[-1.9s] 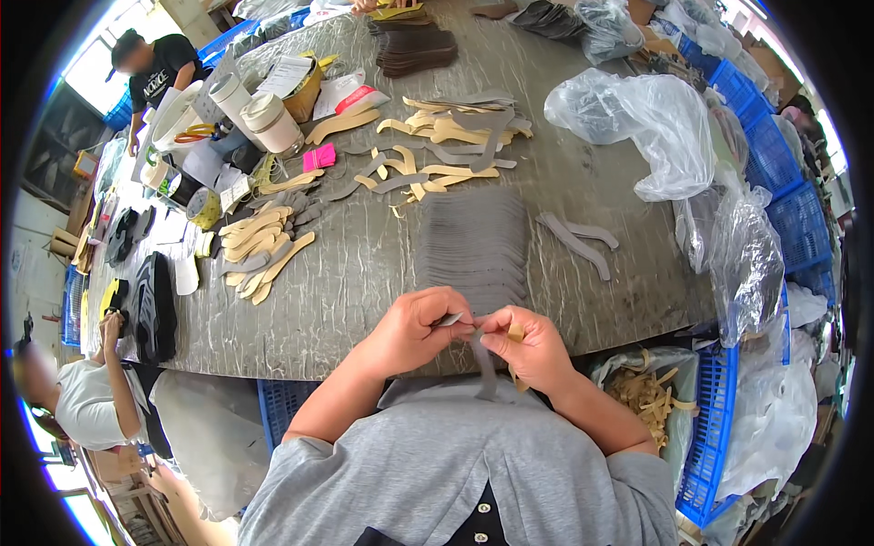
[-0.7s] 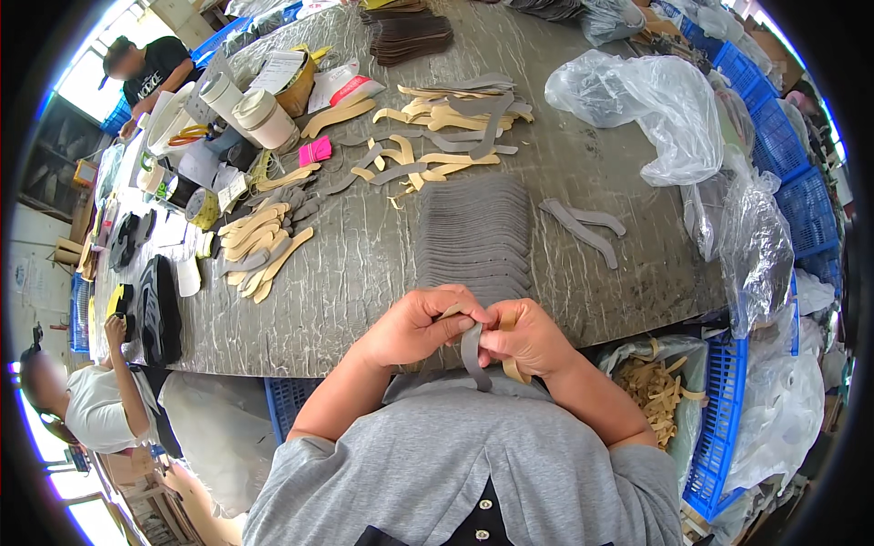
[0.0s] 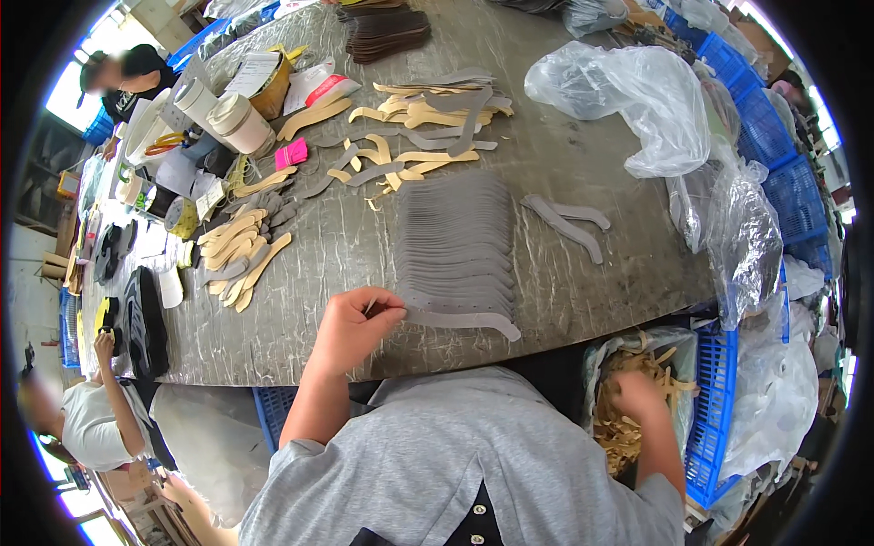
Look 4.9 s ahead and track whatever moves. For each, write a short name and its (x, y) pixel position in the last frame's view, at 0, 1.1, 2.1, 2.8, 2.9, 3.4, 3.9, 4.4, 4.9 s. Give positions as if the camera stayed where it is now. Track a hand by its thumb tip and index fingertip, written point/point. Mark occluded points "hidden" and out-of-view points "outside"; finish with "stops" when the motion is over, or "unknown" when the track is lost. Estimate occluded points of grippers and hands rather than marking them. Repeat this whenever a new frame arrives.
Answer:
grey curved fabric strip: (459, 319) (457, 304) (458, 298) (462, 302) (462, 302) (462, 302) hidden hidden hidden
grey curved fabric strip: hidden hidden hidden hidden hidden (391, 366) (439, 294) (447, 301) (427, 339)
left hand: (400, 313)/(398, 307) (411, 293)/(406, 289) (411, 287)/(405, 283) (394, 273)/(417, 265) (389, 274)/(413, 270) (394, 279)/(419, 270) (442, 306)/(443, 277) (447, 312)/(451, 284) (436, 302)/(460, 288)
right hand: (612, 392)/(613, 382) (504, 314)/(509, 314) (482, 324)/(457, 305) (570, 218)/(575, 198) (601, 259)/(616, 215) outside (454, 306)/(455, 299) (459, 305)/(461, 309) (465, 302)/(465, 306)

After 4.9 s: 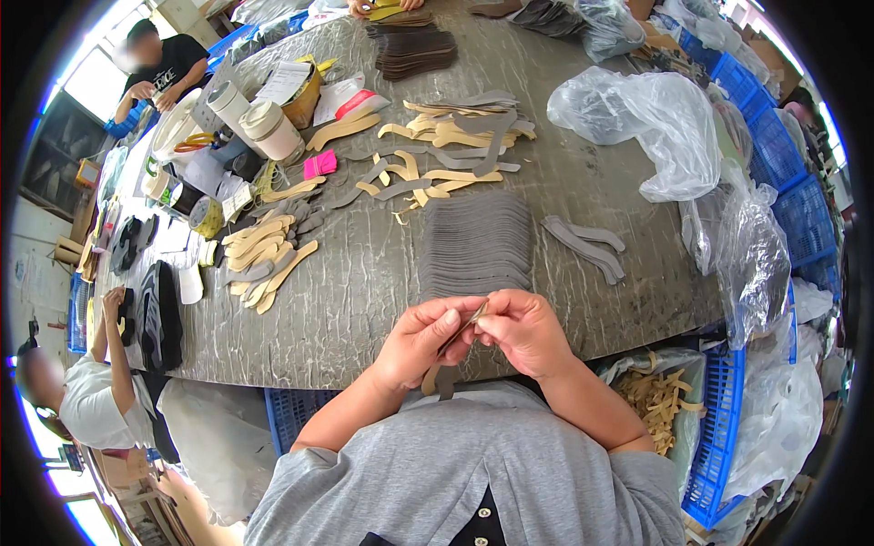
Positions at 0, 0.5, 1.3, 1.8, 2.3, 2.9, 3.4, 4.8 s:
grey curved fabric strip: (449, 348) (491, 310) (478, 315) (478, 313) (479, 311) (476, 310) (490, 313) (490, 313)
tan backing paper strip: (432, 377) (515, 331) hidden hidden (556, 357) hidden hidden hidden
grey curved fabric strip: hidden hidden hidden hidden hidden hidden (440, 311) (485, 309)
left hand: (459, 314)/(481, 302) (473, 313)/(480, 304) (429, 304)/(425, 303) (431, 302)/(425, 301) (432, 302)/(425, 300) (441, 302)/(439, 292) (410, 290)/(459, 252) (473, 314)/(483, 296)
right hand: (486, 315)/(485, 318) (516, 298)/(517, 302) (523, 326)/(527, 323) (523, 324)/(526, 320) (500, 339)/(468, 314) (509, 311)/(505, 303) (566, 245)/(564, 234) (486, 307)/(494, 306)

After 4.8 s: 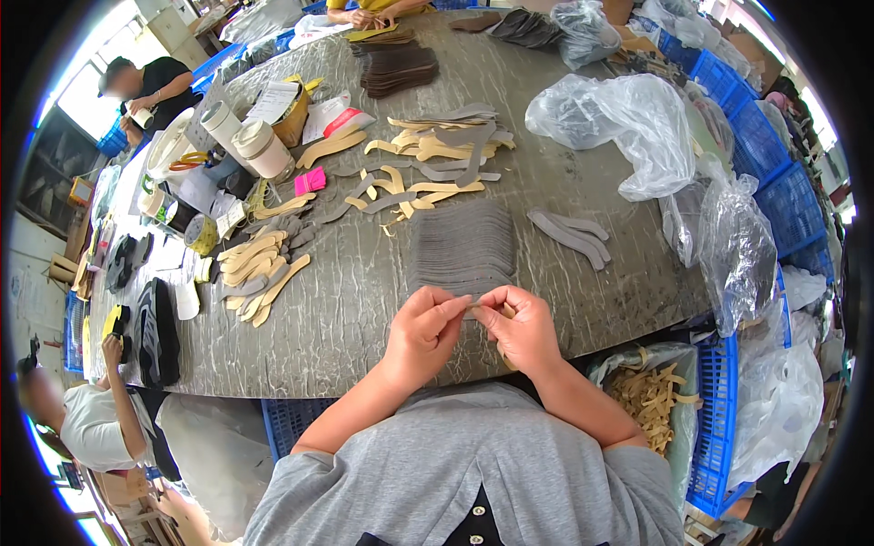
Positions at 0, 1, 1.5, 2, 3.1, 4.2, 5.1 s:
grey curved fabric strip: (471, 311) (477, 343) (484, 295) (477, 324) (464, 326) (469, 312) (469, 312)
tan backing paper strip: (475, 306) (504, 361) hidden hidden hidden hidden hidden
grey curved fabric strip: hidden hidden hidden hidden hidden (392, 235) (457, 284)
left hand: (460, 317)/(468, 299) (475, 337)/(478, 317) (436, 298)/(437, 296) (431, 323)/(428, 320) (427, 319)/(420, 318) (396, 237)/(393, 226) (449, 283)/(455, 272)
right hand: (472, 309)/(480, 309) (487, 325)/(485, 324) (635, 395)/(638, 394) (521, 331)/(531, 321) (505, 335)/(497, 323) (577, 249)/(582, 230) (459, 292)/(454, 292)

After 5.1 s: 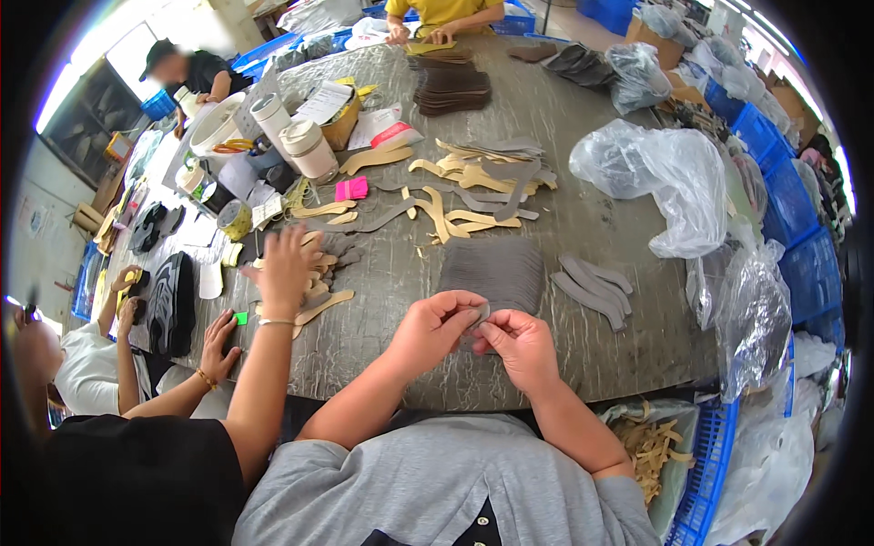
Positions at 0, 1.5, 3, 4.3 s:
grey curved fabric strip: (481, 317) (439, 331) (478, 382) (489, 365)
tan backing paper strip: hidden (619, 334) (497, 400) hidden
left hand: (473, 315)/(481, 305) (440, 336)/(433, 336) (451, 392)/(472, 380) (454, 375)/(461, 367)
right hand: (482, 325)/(477, 324) (623, 322)/(628, 316) (491, 395)/(491, 390) (597, 371)/(605, 357)

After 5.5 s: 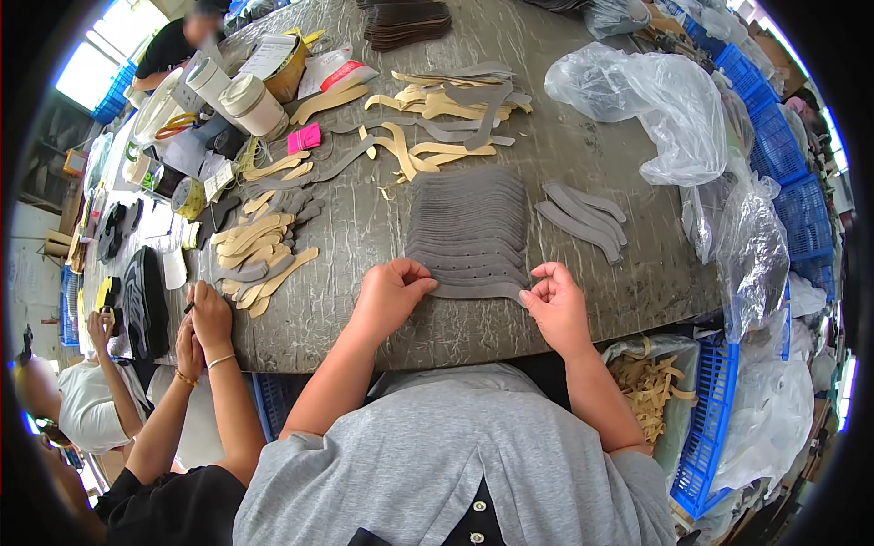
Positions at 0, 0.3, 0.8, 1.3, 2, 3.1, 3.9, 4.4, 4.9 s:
grey curved fabric strip: (477, 291) (480, 289) (478, 287) (469, 290) (467, 291) (454, 279) stops
bunch of grey curved strips: hidden hidden hidden hidden hidden hidden (457, 242) (502, 262) (491, 271)
left hand: (429, 283)/(424, 283) (431, 282)/(424, 281) (431, 281)/(425, 280) (431, 280)/(424, 279) (429, 281)/(423, 278) (369, 168)/(365, 158) (446, 226)/(453, 222) (401, 148)/(384, 139) (459, 277)/(471, 266)
right hand: (522, 295)/(532, 276) (521, 294)/(531, 278) (521, 293)/(530, 279) (509, 305)/(491, 284) (511, 316)/(486, 293) (563, 267)/(580, 239) (461, 239)/(455, 238) (514, 208)/(505, 209) (496, 219)/(479, 222)

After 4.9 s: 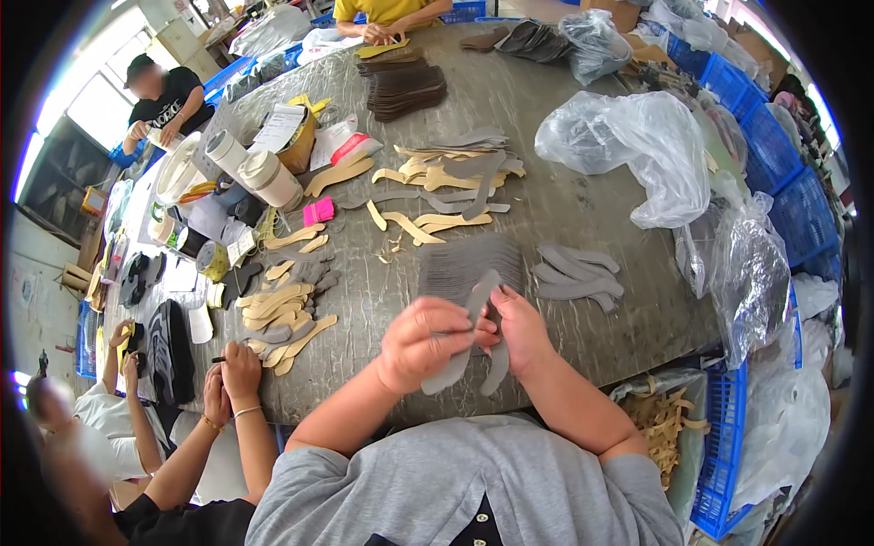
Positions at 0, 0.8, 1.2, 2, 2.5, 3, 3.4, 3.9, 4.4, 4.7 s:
bunch of grey curved strips: (489, 334) (515, 328) (492, 328) (500, 302) (521, 323) (496, 324) (511, 309) (500, 322) (505, 305) (507, 303)
left hand: (460, 342)/(468, 334) (374, 219)/(377, 204) (390, 232)/(394, 229) (481, 331)/(491, 315) (435, 277)/(440, 270) (426, 264)/(430, 256) (453, 241)/(453, 237) (408, 243)/(403, 241) (457, 220)/(444, 217) (450, 234)/(441, 225)
right hand: (493, 286)/(478, 289) (530, 266)/(522, 271) (492, 273)/(480, 275) (506, 281)/(485, 289) (540, 256)/(526, 269) (503, 261)/(486, 272) (539, 258)/(522, 285) (497, 268)/(492, 277) (536, 246)/(520, 280) (513, 245)/(513, 270)

